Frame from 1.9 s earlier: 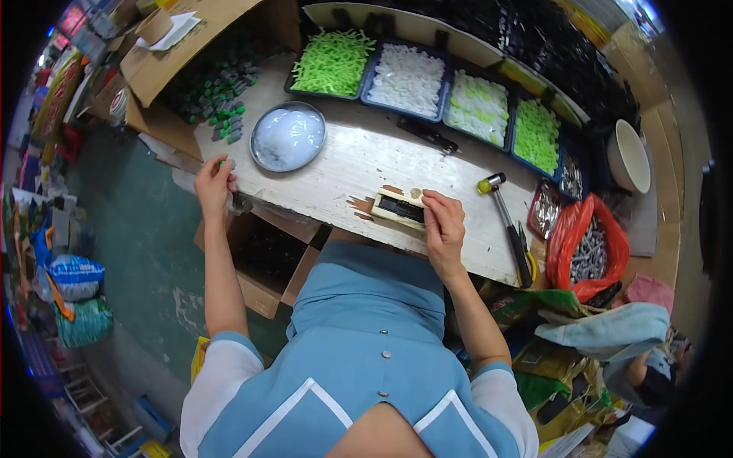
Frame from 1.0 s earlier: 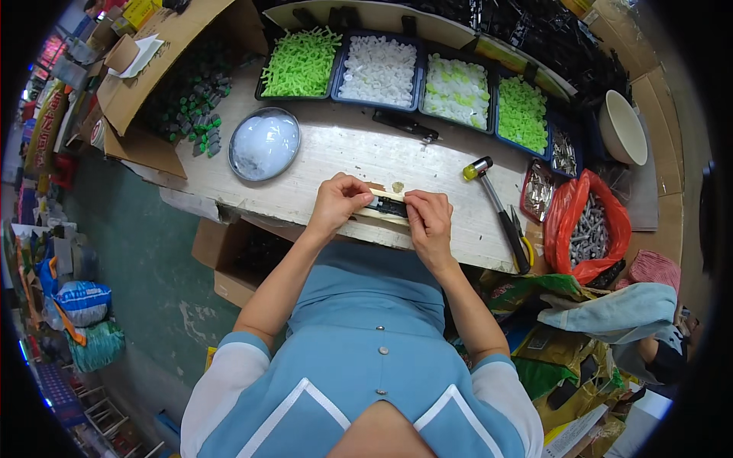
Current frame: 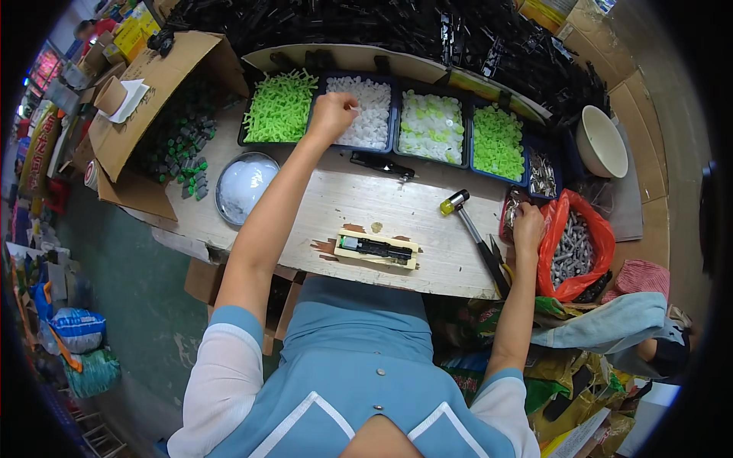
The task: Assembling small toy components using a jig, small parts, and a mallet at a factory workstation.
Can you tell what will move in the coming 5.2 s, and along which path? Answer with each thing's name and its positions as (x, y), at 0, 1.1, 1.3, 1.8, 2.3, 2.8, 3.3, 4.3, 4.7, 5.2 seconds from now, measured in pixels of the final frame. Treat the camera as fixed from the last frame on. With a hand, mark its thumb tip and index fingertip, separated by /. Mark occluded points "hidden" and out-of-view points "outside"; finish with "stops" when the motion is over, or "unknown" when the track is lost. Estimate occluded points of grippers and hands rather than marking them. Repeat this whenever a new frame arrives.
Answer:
small white plastic gear: (350, 106) (374, 256) (373, 257) (368, 247) (370, 246) (365, 246) (364, 246) (363, 246) (363, 246) hidden
flat white plastic gear: hidden hidden hidden hidden hidden hidden hidden hidden (412, 173) (376, 235)
left hand: (356, 114)/(357, 107) (372, 258)/(380, 236) (372, 261)/(379, 235) (366, 251)/(372, 239) (357, 240)/(361, 228) (357, 243)/(364, 227) (363, 242)/(361, 229) (408, 137)/(413, 136) (406, 160)/(412, 160) (371, 236)/(375, 227)
right hand: (524, 212)/(521, 209) (394, 251)/(396, 247) (386, 253)/(390, 249) (379, 251)/(379, 245) (377, 244)/(378, 241) (376, 245)/(373, 241) (393, 232)/(394, 229) (441, 229)/(441, 224) (432, 222)/(433, 217) (394, 236)/(390, 230)

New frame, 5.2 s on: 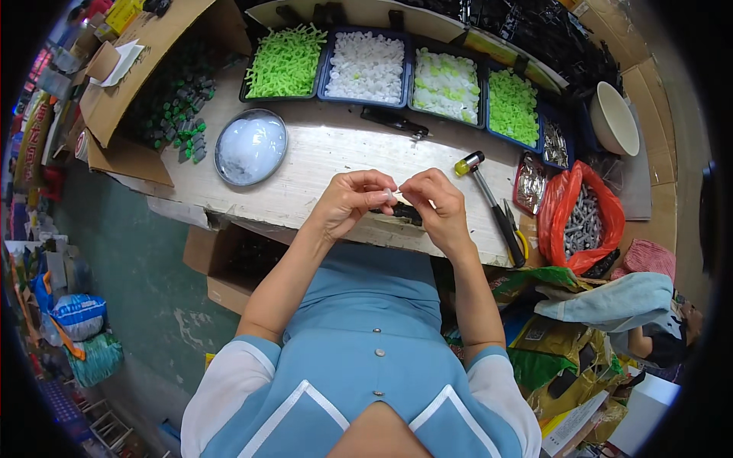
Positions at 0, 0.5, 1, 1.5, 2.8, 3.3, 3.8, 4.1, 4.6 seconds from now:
flat white plastic gear: (389, 192) (381, 208) (384, 201) (382, 206) hidden hidden hidden hidden hidden
left hand: (384, 194)/(389, 184) (375, 208)/(377, 202) (378, 204)/(383, 198) (376, 219)/(382, 199) (370, 215)/(374, 201) (486, 133)/(483, 124) (499, 121)/(499, 118) (506, 111)/(504, 106) (459, 123)/(465, 123)
right hand: (409, 194)/(405, 187) (394, 207)/(385, 197) (395, 206)/(394, 197) (392, 214)/(392, 210) (467, 209)/(467, 201) (524, 193)/(525, 191) (527, 186)/(525, 184) (530, 189)/(526, 182) (534, 192)/(531, 184)

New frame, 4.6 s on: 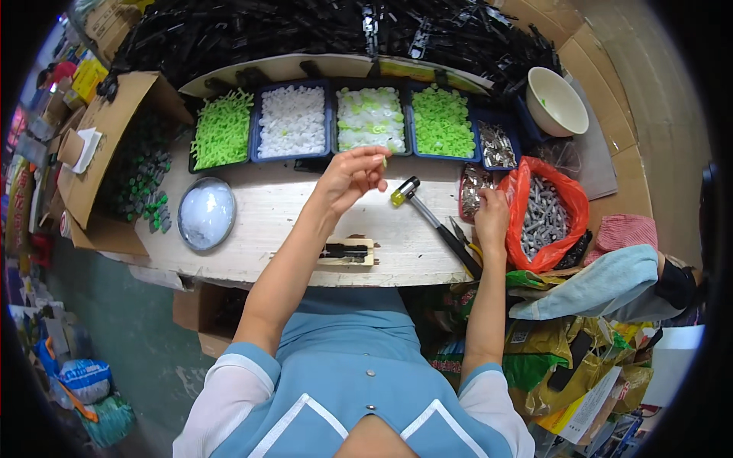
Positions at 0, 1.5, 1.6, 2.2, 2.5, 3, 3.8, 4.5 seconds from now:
left hand: (381, 157)/(388, 155) (378, 292)/(378, 290) (380, 293)/(380, 291) (397, 317)/(395, 312) (387, 312)/(388, 307) (379, 300)/(383, 294) (370, 296)/(372, 290) (347, 278)/(349, 272)
right hand: (483, 200)/(479, 193) (469, 259)/(470, 253) (469, 257)/(470, 251) (474, 249)/(475, 241) stops

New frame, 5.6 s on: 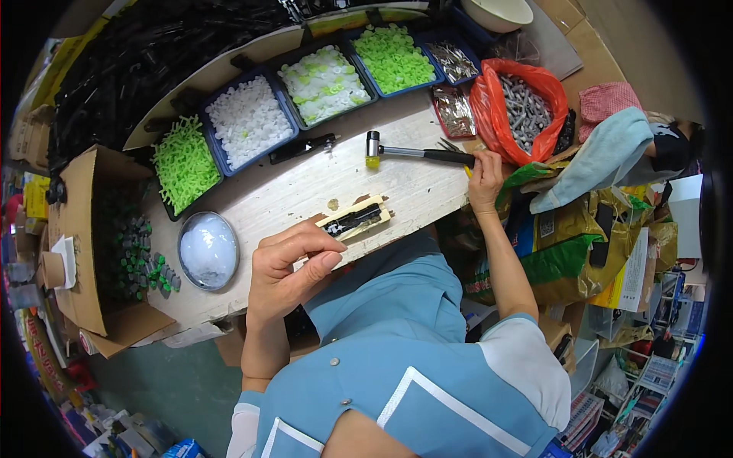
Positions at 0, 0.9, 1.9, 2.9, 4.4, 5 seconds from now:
mallet with yellow tip and black handle: (425, 153) (428, 152) (441, 160) (434, 153) (423, 159) (423, 159)
left hand: (339, 257)/(340, 249) (364, 297)/(365, 296) (383, 231)/(383, 225) (342, 250)/(343, 240) (348, 249)/(350, 238) (349, 248)/(350, 238)
right hand: (479, 160)/(476, 153) (481, 154)/(480, 148) (487, 159)/(485, 155) (486, 155)/(483, 150) (372, 231)/(365, 234) (360, 233)/(354, 233)

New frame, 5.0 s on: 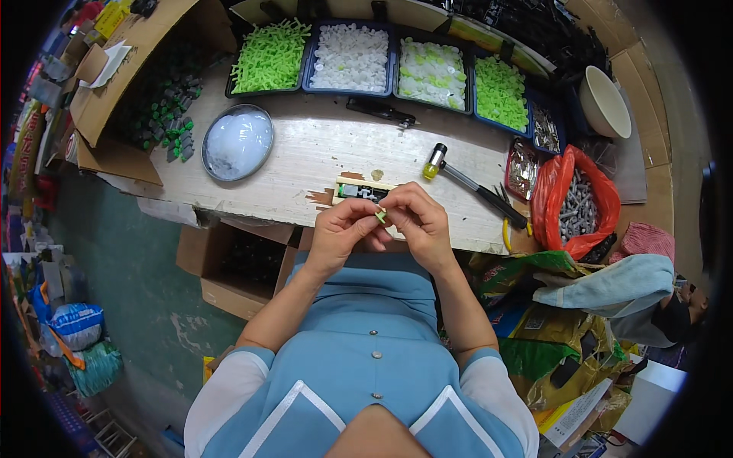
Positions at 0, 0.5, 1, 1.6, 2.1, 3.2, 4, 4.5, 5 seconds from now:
small green plastic gear: (380, 215) (380, 210) (383, 197) hidden hidden hidden hidden hidden hidden
left hand: (370, 218)/(378, 210) (373, 215)/(375, 208) (368, 201)/(368, 192) (370, 204)/(370, 199) (375, 202)/(376, 192) unknown
right hand: (390, 210)/(386, 206) (393, 219)/(390, 211) (393, 202)/(392, 198) (387, 202)/(383, 197) (569, 194)/(569, 190) (387, 201)/(389, 201) (398, 197)/(395, 195) (590, 213)/(594, 205) (555, 219)/(556, 209)

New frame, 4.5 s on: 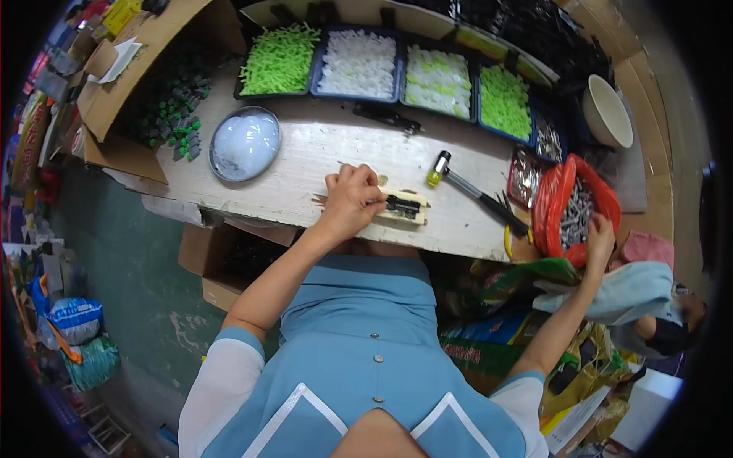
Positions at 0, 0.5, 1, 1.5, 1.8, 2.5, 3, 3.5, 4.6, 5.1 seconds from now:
thin green plastic lever: hidden hidden hidden (260, 55) (250, 89) (235, 169) (264, 167) (358, 192) (393, 205) (391, 204)
grey plastic trigger piece: hidden hidden hidden hidden (586, 214) (505, 197) (420, 203) (385, 199) (414, 211) (411, 207)
left hand: (382, 209)/(383, 203) (306, 94)/(299, 89) (289, 84)/(297, 79) (253, 53)/(255, 53) (239, 124)/(242, 115) (229, 168)/(231, 164) (256, 173)/(258, 163) (352, 199)/(354, 189) (376, 213)/(380, 193) (380, 210)/(383, 193)
right hand: (590, 221)/(595, 212) (555, 227)/(557, 217) (555, 231)/(558, 220) (565, 222)/(572, 214) (576, 218)/(582, 212) (503, 200)/(509, 194) (421, 211)/(425, 199) (390, 210)/(392, 194) (423, 218)/(423, 206) (418, 213)/(419, 201)

